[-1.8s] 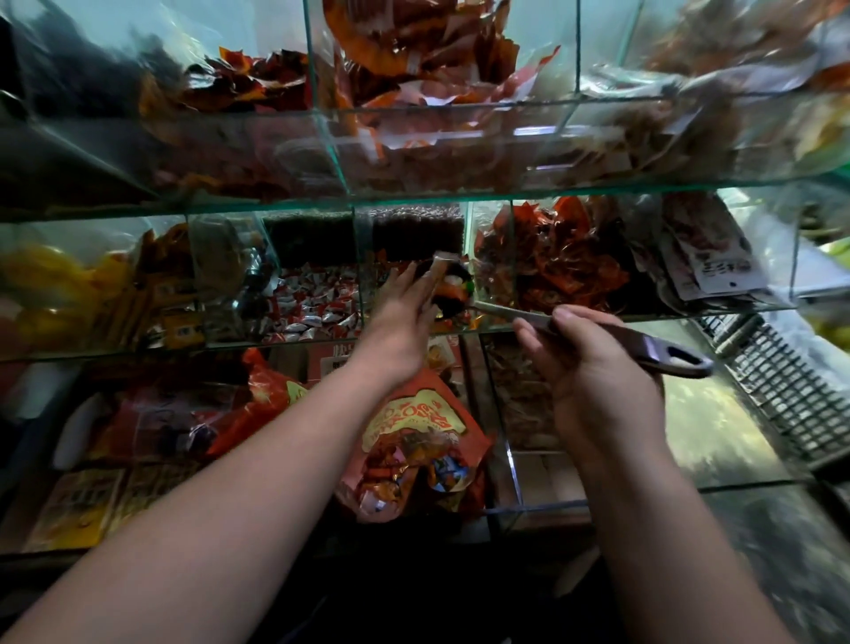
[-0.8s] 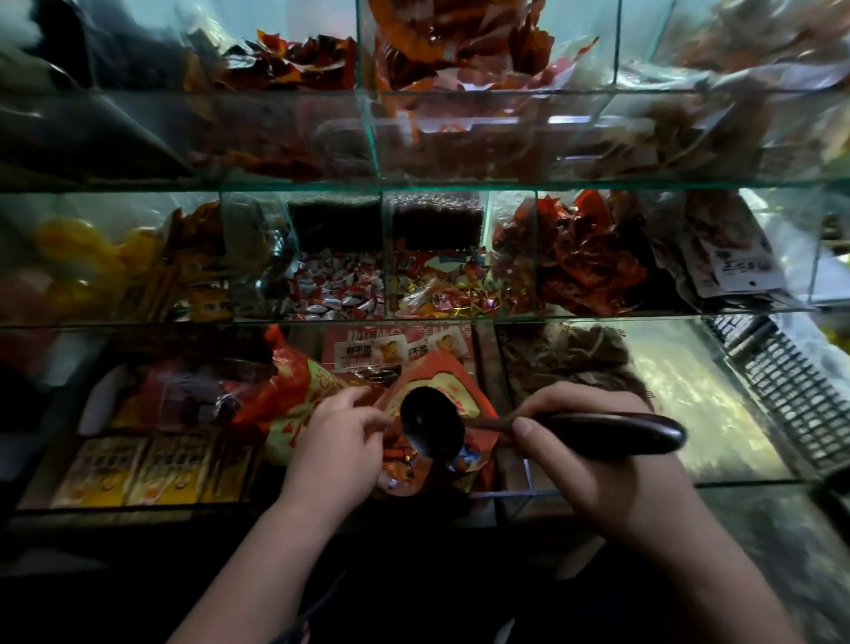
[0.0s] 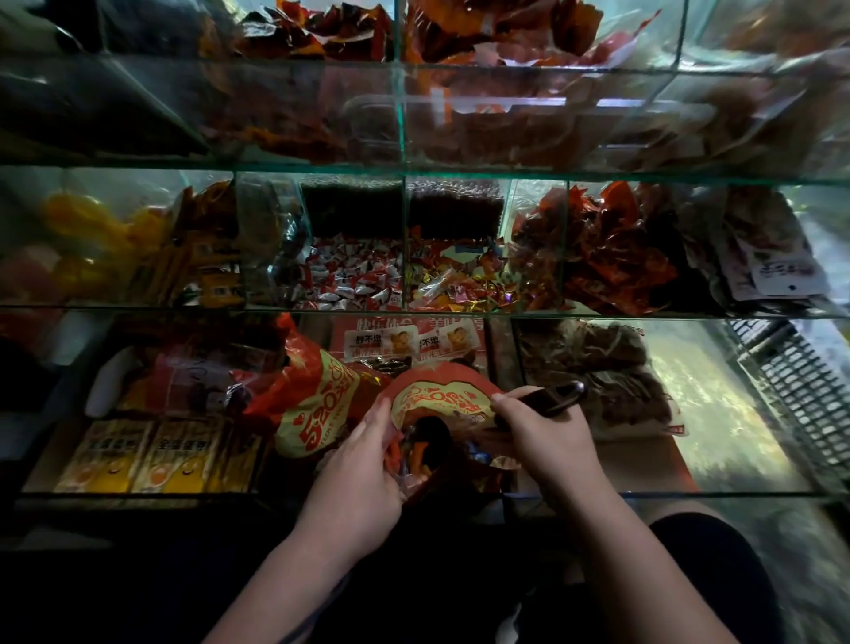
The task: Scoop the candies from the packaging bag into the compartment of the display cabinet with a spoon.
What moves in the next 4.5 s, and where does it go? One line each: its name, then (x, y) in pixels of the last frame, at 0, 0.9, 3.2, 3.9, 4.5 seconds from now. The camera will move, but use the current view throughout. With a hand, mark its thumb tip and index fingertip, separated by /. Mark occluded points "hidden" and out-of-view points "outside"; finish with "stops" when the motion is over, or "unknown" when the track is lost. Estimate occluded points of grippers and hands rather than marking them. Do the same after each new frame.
black ladle spoon: (489, 421) (527, 428) (579, 431) (459, 427) (515, 431)
left hand: (389, 464)/(380, 387) (406, 440)/(401, 368) (386, 415)/(380, 388) (373, 422)/(376, 362) (373, 424)/(370, 361)
right hand: (492, 393)/(487, 403) (541, 397)/(531, 414) (568, 421)/(564, 447) (450, 413)/(451, 423) (520, 401)/(514, 419)

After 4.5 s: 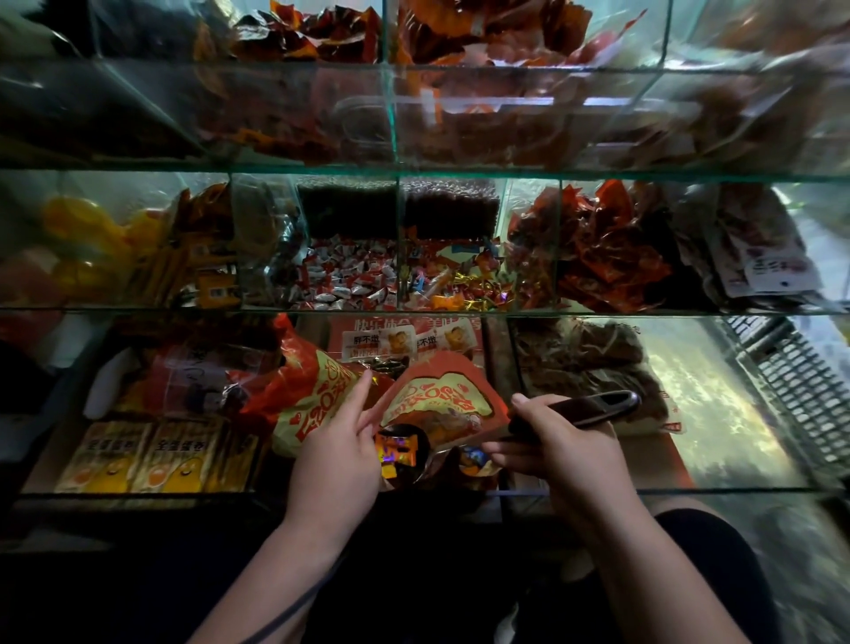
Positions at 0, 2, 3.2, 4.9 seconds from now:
black ladle spoon: (507, 428) (571, 424) (489, 422) (595, 305)
open red candy bag: (438, 418) (446, 424) (434, 431) (450, 433)
scoop of blue and orange candies: hidden hidden (409, 456) (477, 260)
left hand: (367, 423)/(364, 360) (376, 393)/(373, 386) (391, 455)/(379, 372) (465, 295)/(450, 252)
right hand: (513, 399)/(507, 416) (552, 400)/(550, 430) (491, 398)/(485, 402) (616, 293)/(607, 298)

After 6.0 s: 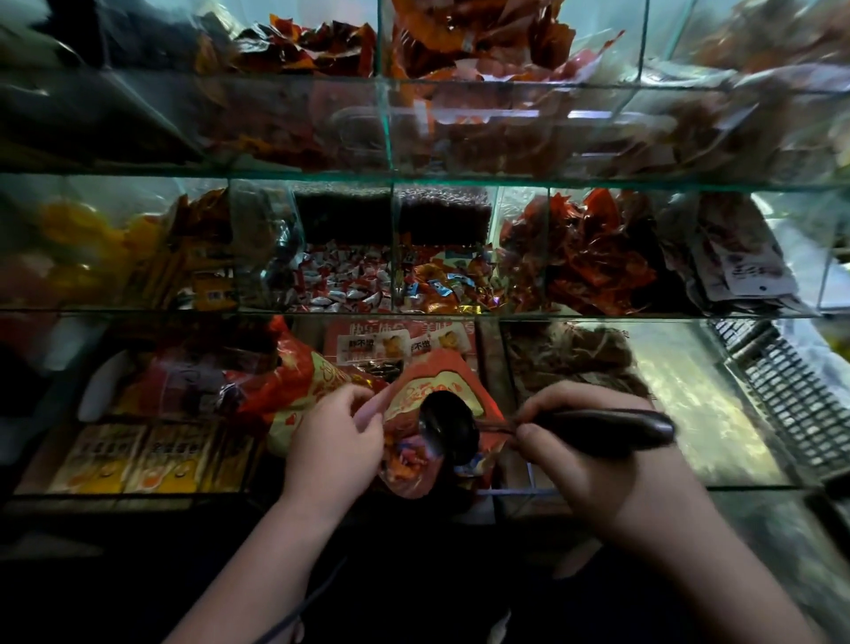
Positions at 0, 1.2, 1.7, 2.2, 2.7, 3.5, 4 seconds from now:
black ladle spoon: (529, 428) (499, 430) (574, 417) (613, 371) (492, 244) (492, 338) (492, 421)
scoop of orange and pink candies: hidden (406, 446) (456, 409) (468, 348) (454, 220) hidden hidden
left hand: (377, 408)/(378, 399) (367, 405)/(373, 392) (453, 414)/(434, 379) (456, 353)/(448, 309) (444, 322)/(429, 269) (377, 390)/(388, 376) (373, 404)/(369, 421)
right hand: (520, 435)/(513, 428) (507, 400)/(498, 412) (565, 404)/(577, 406) (598, 363)/(608, 359) (482, 248)/(481, 243) unknown

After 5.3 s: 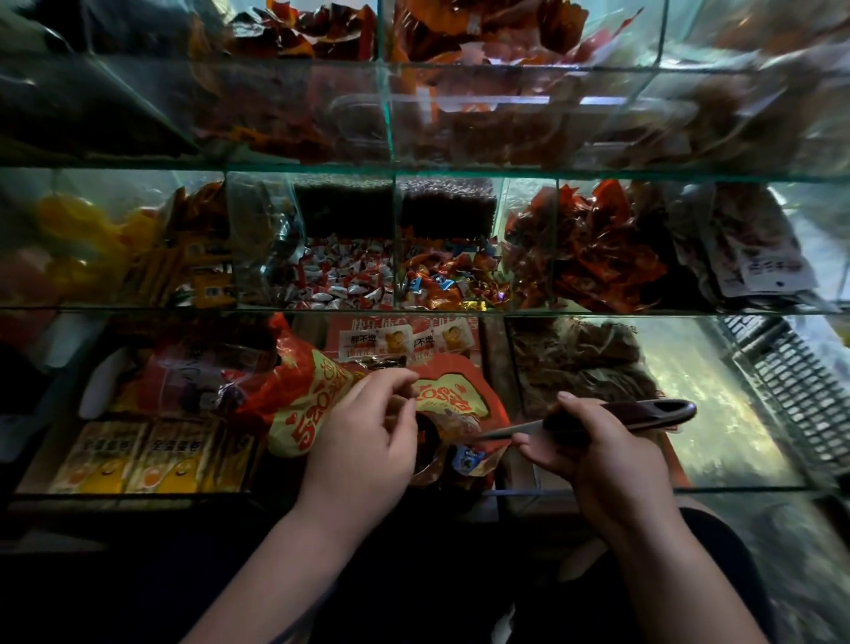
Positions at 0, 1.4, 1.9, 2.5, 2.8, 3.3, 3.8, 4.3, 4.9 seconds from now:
black ladle spoon: (534, 426) (521, 262) (545, 311) (599, 416) (482, 427) (461, 419) (515, 418) (575, 401) (631, 345)
scoop of red and mixed candies: hidden hidden hidden hidden hidden (394, 458) (410, 437) (446, 408) (473, 306)
left hand: (409, 398)/(419, 376) (439, 327)/(411, 275) (452, 332)/(416, 266) (399, 425)/(394, 401) (383, 432)/(391, 376) (416, 476)/(381, 371) (417, 475)/(381, 367) (457, 412)/(438, 370) (484, 301)/(471, 259)
right hand: (553, 397)/(553, 415) (514, 284)/(511, 263) unknown

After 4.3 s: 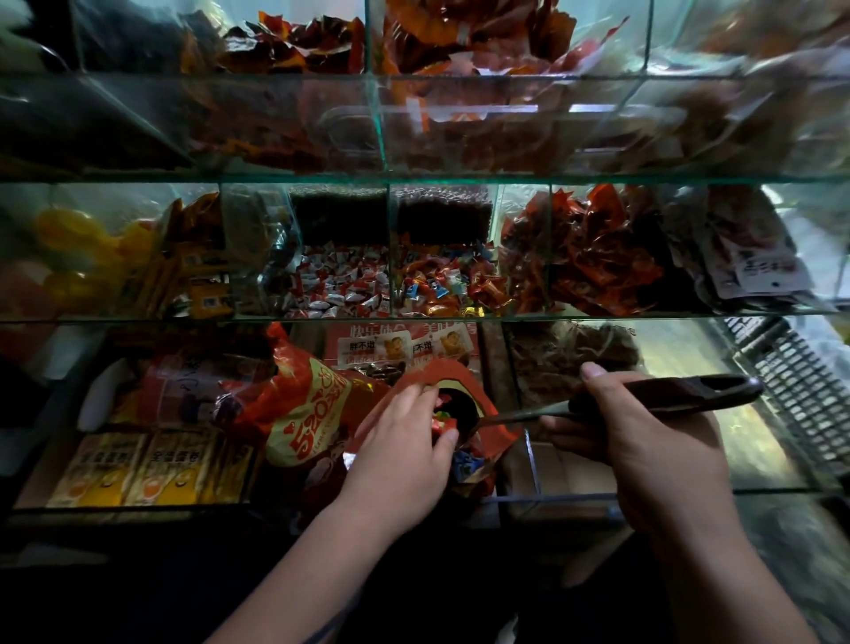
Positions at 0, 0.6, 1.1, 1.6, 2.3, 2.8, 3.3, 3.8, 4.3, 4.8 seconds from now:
black ladle spoon: (571, 408) (626, 350) (514, 288) (614, 386) (438, 436) (444, 444) (509, 437) (532, 435) (570, 418) (604, 298)
open red candy bag: (445, 432) (445, 432) (445, 432) (445, 432) (423, 421) (426, 429) (433, 428) (436, 431) stops
scoop of red and mixed candies: (442, 416) (467, 313) hidden hidden hidden hidden hidden hidden hidden hidden
scoop of pink and yellow candies: hidden hidden hidden hidden hidden hidden (389, 456) (408, 438) (413, 420) (451, 274)
left hand: (455, 419)/(436, 377) (479, 308)/(466, 266) (442, 340)/(433, 298) (388, 386)/(388, 368) (394, 477)/(382, 394) (405, 483)/(390, 391) (390, 469)/(377, 385) (404, 467)/(375, 383) (430, 454)/(390, 367) (418, 439)/(382, 379)
right hand: (583, 365)/(578, 382) (646, 323)/(641, 335) (508, 336)/(497, 304) (583, 410)/(615, 523) (423, 428)/(433, 434) (434, 425)/(434, 439) (535, 409)/(541, 419) (564, 411)/(562, 422) (608, 398)/(601, 410) (645, 271)/(634, 279)

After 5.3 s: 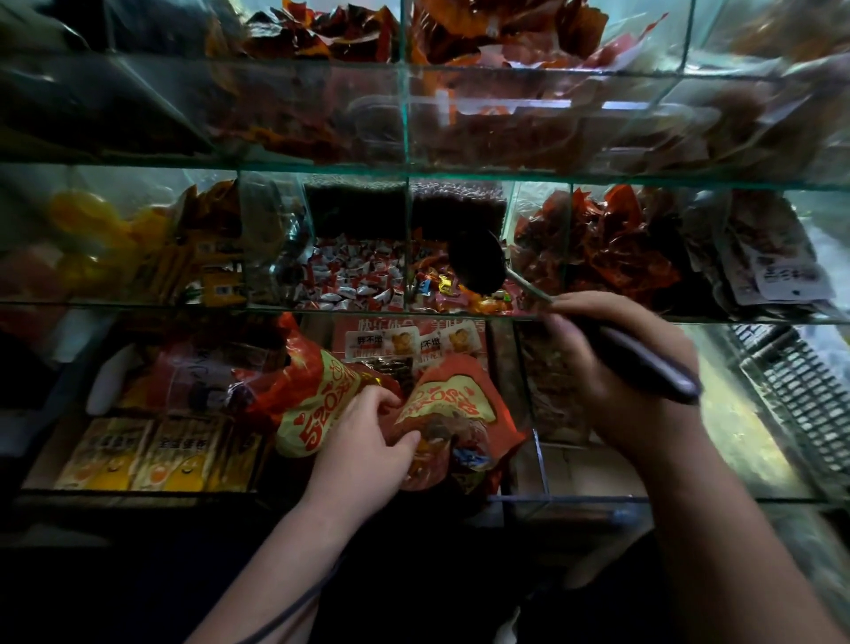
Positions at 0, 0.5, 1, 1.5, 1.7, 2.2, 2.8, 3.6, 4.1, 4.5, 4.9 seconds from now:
black ladle spoon: (558, 309) (562, 426) (532, 391) (480, 456) (477, 426) (465, 436) (519, 396) (459, 406) (464, 402) (453, 412) (487, 410)
open red candy bag: (452, 425) (450, 432) (454, 427) (440, 429) (437, 428) (432, 436) (488, 434) (435, 412) (433, 415) stops
left hand: (416, 426)/(400, 399) (370, 410)/(368, 426) (404, 485)/(414, 496) (415, 495)/(379, 396) (422, 508)/(377, 383) (430, 514)/(369, 382) (468, 468)/(432, 362) (425, 470)/(373, 370) stops
right hand: (553, 324)/(550, 316) (564, 432)/(556, 432) (518, 382)/(520, 387) (475, 457)/(477, 459) (466, 422)/(471, 426) (456, 412)/(470, 436) (510, 379)/(526, 397) (449, 399)/(453, 410) (459, 391)/(461, 402) (443, 404)/(446, 416) (496, 382)/(489, 396)

